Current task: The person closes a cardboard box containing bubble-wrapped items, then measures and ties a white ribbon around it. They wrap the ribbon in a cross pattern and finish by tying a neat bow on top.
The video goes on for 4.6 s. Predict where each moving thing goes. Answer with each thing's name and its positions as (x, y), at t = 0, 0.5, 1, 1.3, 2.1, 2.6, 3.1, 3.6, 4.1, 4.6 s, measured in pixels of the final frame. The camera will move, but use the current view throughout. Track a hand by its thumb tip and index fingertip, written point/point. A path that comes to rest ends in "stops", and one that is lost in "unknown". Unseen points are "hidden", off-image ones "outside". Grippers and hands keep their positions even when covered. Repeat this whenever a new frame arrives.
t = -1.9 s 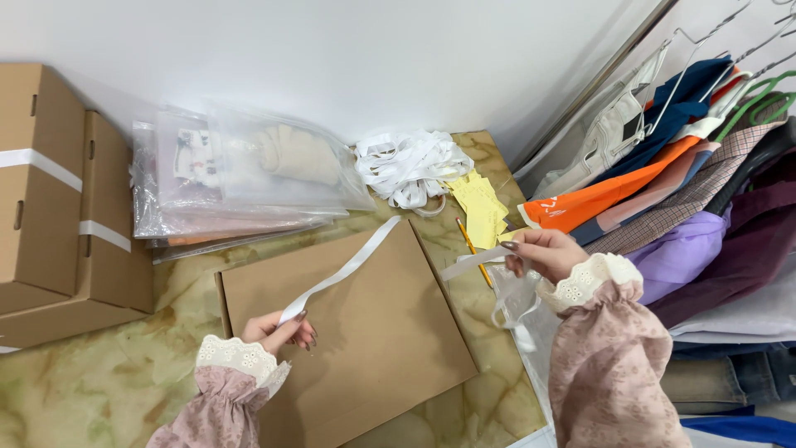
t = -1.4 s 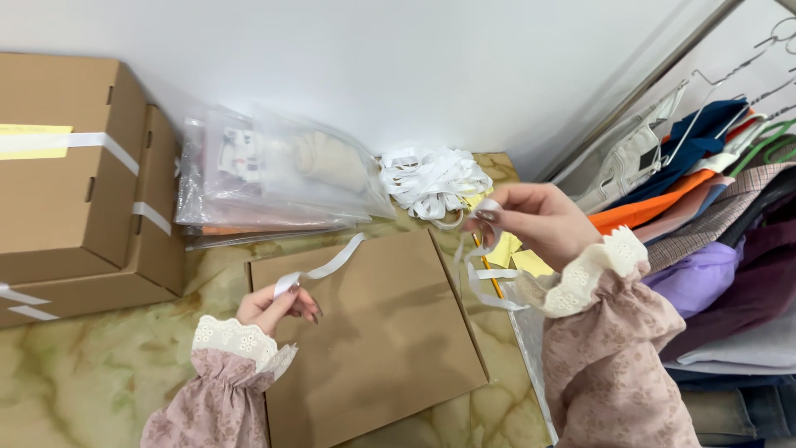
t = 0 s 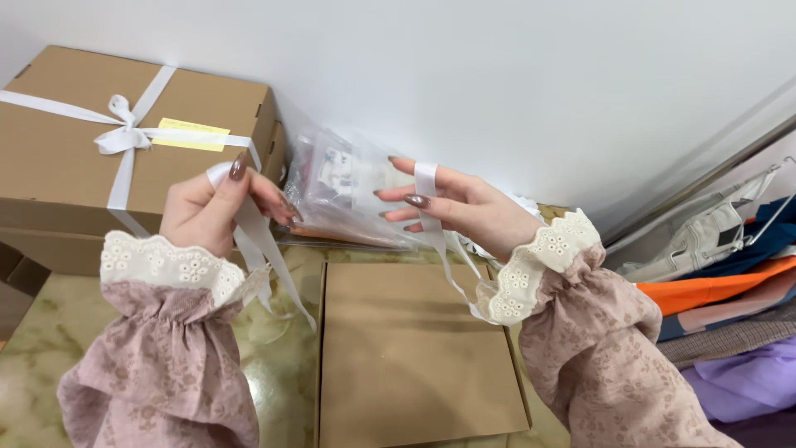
white ribbon: (429, 224) (351, 208) (325, 260) (372, 302) (401, 261) (393, 308) (357, 300) (366, 301) (373, 306) (398, 330)
left hand: (247, 166)/(282, 205) (257, 97)/(297, 146) (397, 51)/(417, 99) (488, 136)/(473, 135) (395, 273)/(389, 279) (261, 272)/(250, 292) (235, 394)/(223, 406) (317, 416)/(309, 424) (396, 445)/(386, 444) (410, 301)/(385, 313)
right hand: (413, 201)/(393, 165) (357, 203)/(337, 142) (360, 261)/(329, 188) (364, 224)/(354, 201) (424, 210)/(396, 230) (479, 199)/(451, 226) (499, 147)/(484, 163) (373, 323)/(376, 347) (397, 340)/(397, 347) (452, 404)/(455, 418)

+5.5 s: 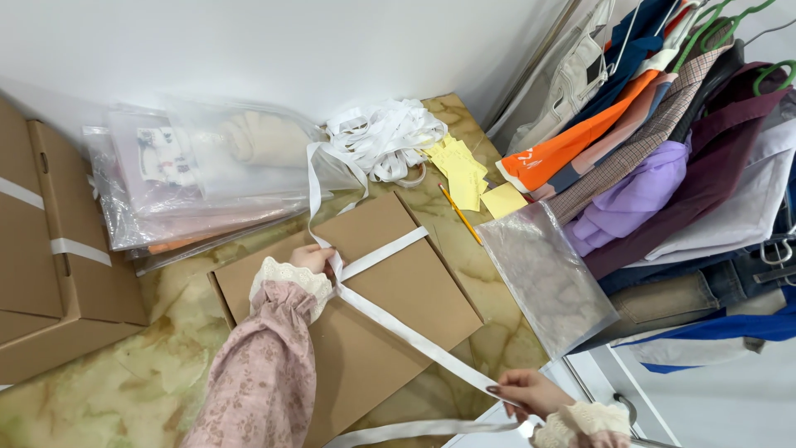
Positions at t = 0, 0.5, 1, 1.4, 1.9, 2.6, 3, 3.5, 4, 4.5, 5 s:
brown cardboard box: (351, 317) (351, 317) (351, 317) (351, 317) (351, 317) (351, 317) (351, 303) (351, 310) (369, 352) (374, 363) (368, 340)
white ribbon: (342, 284) (343, 287) (347, 289) (360, 308) (356, 292) (361, 298) (360, 297) (364, 303) (387, 340) (393, 343) (373, 316)
left hand: (333, 256)/(340, 258) (336, 249)/(339, 255) (344, 255)/(339, 256) (326, 240)/(325, 234) (301, 204)/(304, 203) (327, 245)/(330, 226) (321, 244)/(308, 223) (326, 244)/(306, 244) (346, 280)/(321, 285) (343, 287)/(318, 293) (304, 309)/(275, 317)
right hand: (491, 389)/(500, 397) (493, 385)/(492, 369) (368, 326)/(376, 324) (396, 362)/(411, 369) (404, 369)/(419, 376) (409, 371)/(422, 379) (413, 373)/(424, 382) (419, 403)/(424, 407) (445, 438)/(447, 439) (453, 431)/(455, 434) (456, 350)/(453, 348)

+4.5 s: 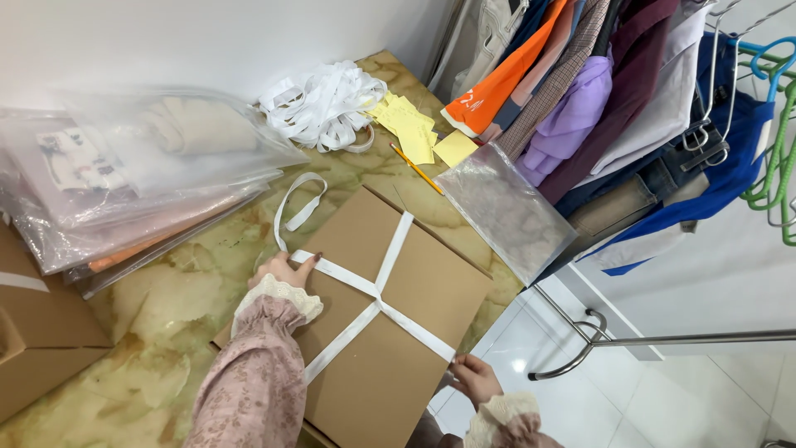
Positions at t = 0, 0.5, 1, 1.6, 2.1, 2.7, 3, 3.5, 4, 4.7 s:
brown cardboard box: (363, 317) (353, 302) (348, 304) (338, 291) (337, 283) (318, 280) (287, 286) (258, 284) (228, 286) (172, 291)
white ribbon: (378, 299) (353, 280) (346, 284) (304, 264) (296, 262) (277, 251) (264, 242) (239, 224) (247, 237) (234, 248)
left hand: (316, 255)/(292, 268) (281, 285)/(253, 302) (266, 291)/(245, 310) (250, 290)/(235, 312) (238, 292)/(246, 318) (226, 313)/(214, 321) (193, 387)/(185, 365) (297, 447)/outside (253, 437)/outside outside
right hand: (450, 365)/(453, 367) (439, 294)/(436, 293) (435, 290)/(434, 291) (422, 255)/(422, 257) (410, 248)/(416, 255) (376, 246)/(382, 254) (349, 238)/(359, 249) (297, 249)/(312, 258) (271, 280)/(287, 286) (293, 296)/(294, 299)

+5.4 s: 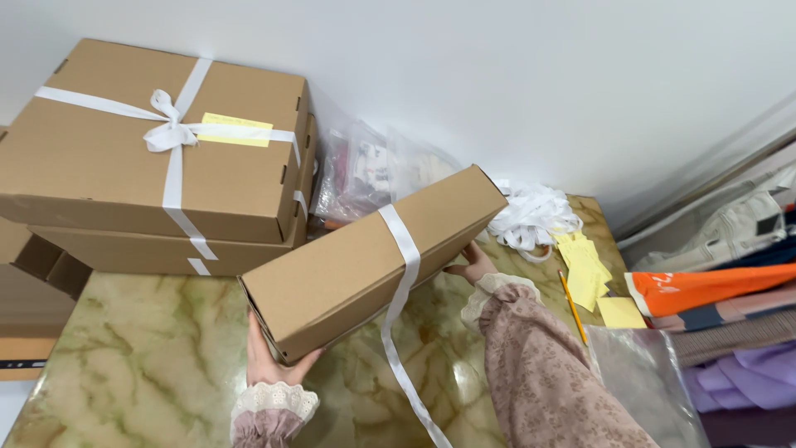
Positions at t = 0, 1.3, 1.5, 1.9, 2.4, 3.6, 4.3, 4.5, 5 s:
brown cardboard box: (373, 264) (347, 178) (348, 177) (353, 175) (342, 154) (355, 261) (427, 343) (423, 340) (422, 335)
white ribbon: (409, 259) (397, 234) (383, 236) (369, 244) (322, 241) (382, 303) (439, 349) (433, 347) (433, 345)
left hand: (319, 349)/(250, 312) (247, 261)/(236, 264) (244, 259)/(234, 250) (231, 261)/(229, 250) (187, 267)/(187, 248) (286, 318)/(268, 320) (368, 338)/(361, 349) (365, 336)/(325, 340) (443, 369)/(425, 380)
right hand: (446, 268)/(457, 230) (578, 172)/(555, 132) (594, 164)/(578, 119) (615, 160)/(596, 108) (733, 149)/(698, 134) (568, 403)/(568, 417) (565, 415)/(570, 440) (561, 408)/(566, 432) (541, 388)/(545, 411)

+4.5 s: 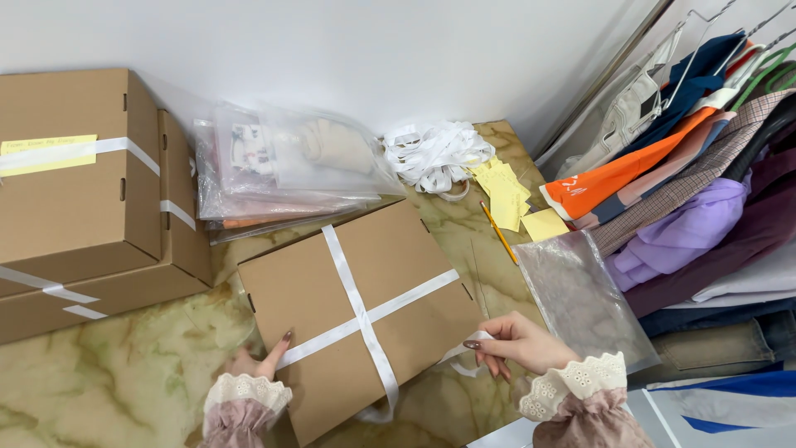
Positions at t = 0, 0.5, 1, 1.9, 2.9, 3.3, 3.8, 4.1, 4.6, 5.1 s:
white ribbon: (363, 320) (362, 318) (367, 317) (370, 317) (349, 295) (346, 330) (344, 334) (349, 327) (357, 333) (366, 342)
left hand: (288, 332)/(254, 348) (376, 338)/(365, 353) (390, 349)/(380, 372) (375, 318)/(382, 322) (348, 343)/(338, 339) (336, 336)/(326, 330) (366, 360)/(350, 340) (373, 344)/(375, 352) (406, 396)/(405, 407) (403, 419)/(406, 422)
right hand: (472, 345)/(482, 366) (449, 334)/(458, 353) (400, 229)/(392, 236) (395, 371)/(397, 375) (356, 286)/(355, 286) (355, 340)/(352, 336) (346, 333)/(345, 336) (353, 327)/(348, 327) (377, 361)/(386, 371) (393, 386)/(400, 399)

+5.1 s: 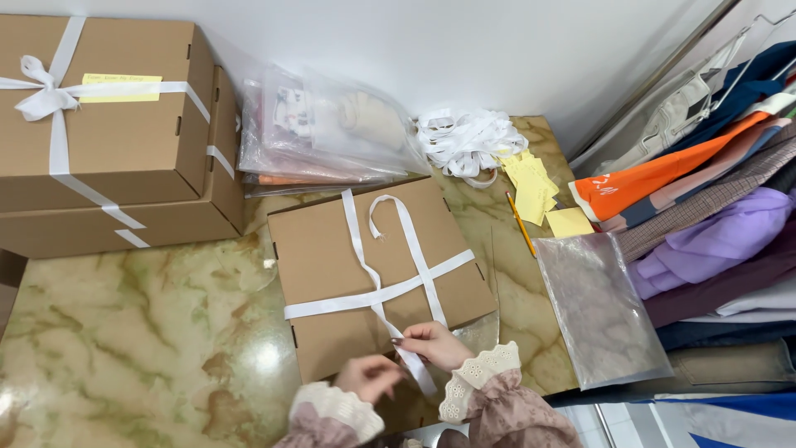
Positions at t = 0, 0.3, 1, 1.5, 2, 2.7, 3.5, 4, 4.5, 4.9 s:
white ribbon: (376, 297) (375, 289) (379, 286) (375, 286) (381, 284) (376, 284) (398, 282) (398, 262) (390, 270) (394, 271)
left hand: (401, 372)/(404, 376) (378, 326)/(386, 337) (391, 329)/(388, 345) (381, 318)/(373, 337) (420, 303)/(415, 299) (429, 320)/(426, 328) (391, 293)/(386, 287) (394, 263)/(389, 270) (393, 259)/(393, 277) (406, 247)/(396, 264)
right hand: (396, 341)/(401, 354) (405, 358)/(414, 372) (434, 343)/(427, 343) (417, 264)/(428, 267) (412, 272)/(418, 276) (434, 235)/(427, 240) (466, 312)/(459, 319) (451, 298)/(444, 300) (420, 294)/(415, 293) (407, 274)/(406, 273)

